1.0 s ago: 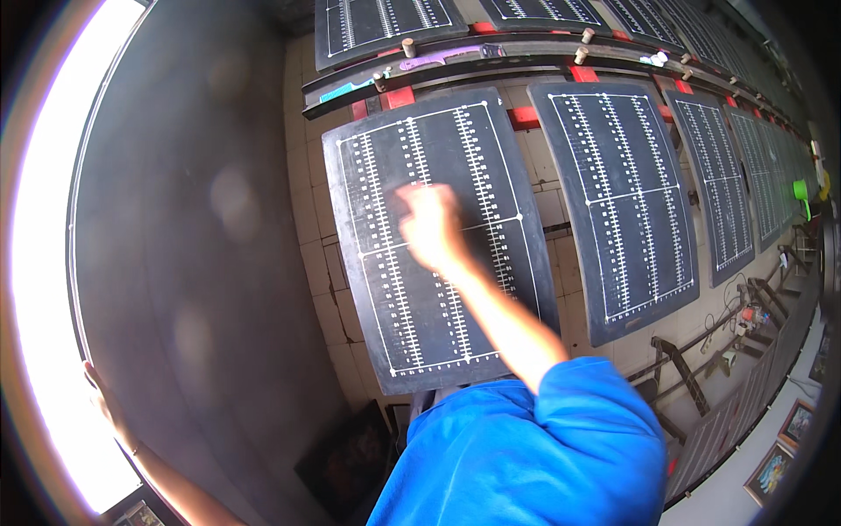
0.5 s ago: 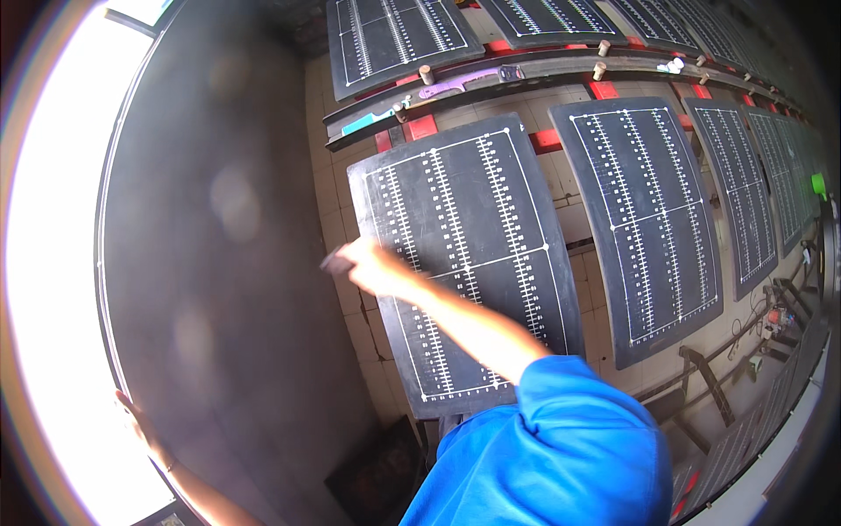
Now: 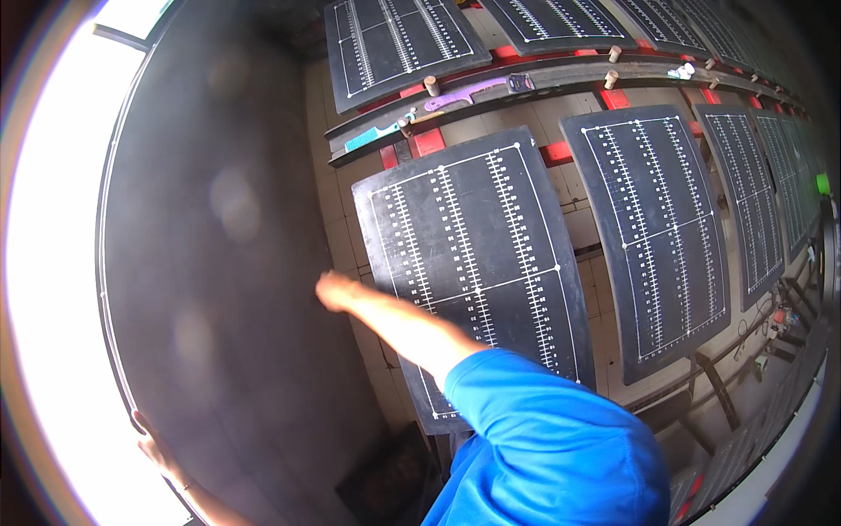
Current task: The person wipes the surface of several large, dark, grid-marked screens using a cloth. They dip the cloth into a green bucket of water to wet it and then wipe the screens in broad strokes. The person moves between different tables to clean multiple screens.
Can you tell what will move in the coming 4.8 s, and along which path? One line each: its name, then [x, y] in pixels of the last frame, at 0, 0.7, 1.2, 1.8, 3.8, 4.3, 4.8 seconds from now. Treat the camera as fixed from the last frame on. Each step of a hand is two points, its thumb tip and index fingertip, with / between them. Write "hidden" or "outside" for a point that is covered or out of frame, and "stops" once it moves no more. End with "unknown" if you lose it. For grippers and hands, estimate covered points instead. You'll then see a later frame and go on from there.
dark purple-brown cloth: [325, 277] [332, 215] [349, 187] [353, 267] [627, 412] [656, 410] [725, 394]
left hand: [135, 415]/[153, 432] [138, 419]/[160, 438] [139, 422]/[166, 448] [137, 419]/[161, 441] unknown
right hand: [333, 298]/[331, 293] [334, 226]/[336, 216] [362, 199]/[351, 184] [365, 275]/[356, 265] [628, 424]/[630, 408] [672, 422]/[670, 408] [737, 408]/[737, 395]

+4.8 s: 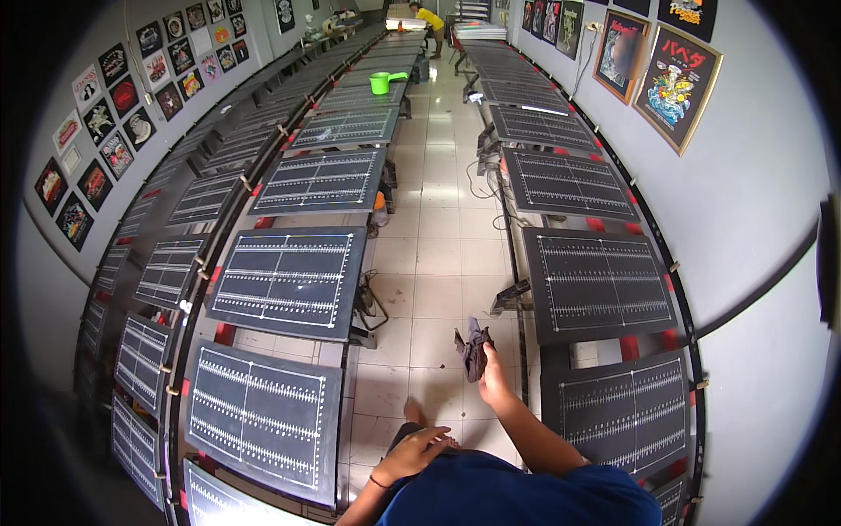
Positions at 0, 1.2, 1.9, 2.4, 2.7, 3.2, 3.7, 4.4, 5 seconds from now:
dark purple-brown cloth: [473, 350] [534, 297] [504, 235] [476, 152] [514, 134] [530, 129] stops
light grey rag: [568, 484] [568, 484] [576, 324] [523, 167] [533, 128] [536, 125] hidden hidden [469, 65]
green plastic bucket with handle: [380, 83] [380, 83] [380, 83] [380, 83] [380, 83] [380, 83] [380, 83] [379, 84] [384, 65]
wet olive-grey cloth: hidden hidden hidden hidden hidden [383, 80] [383, 80] [375, 102] [382, 76]
left hand: [445, 442]/[446, 425] [516, 311]/[525, 310] [500, 251]/[493, 252] [483, 161]/[482, 165] [515, 135]/[509, 143] [425, 140]/[429, 146] [406, 83]/[408, 90] [400, 85]/[401, 87] [400, 68]/[399, 73]
right hand: [484, 344]/[471, 339] [563, 382]/[579, 392] [587, 334]/[590, 336] [540, 180]/[548, 184] [548, 138]/[560, 140] [546, 131]/[558, 130] [432, 73]/[430, 72] [384, 97]/[383, 100] [386, 71]/[383, 74]

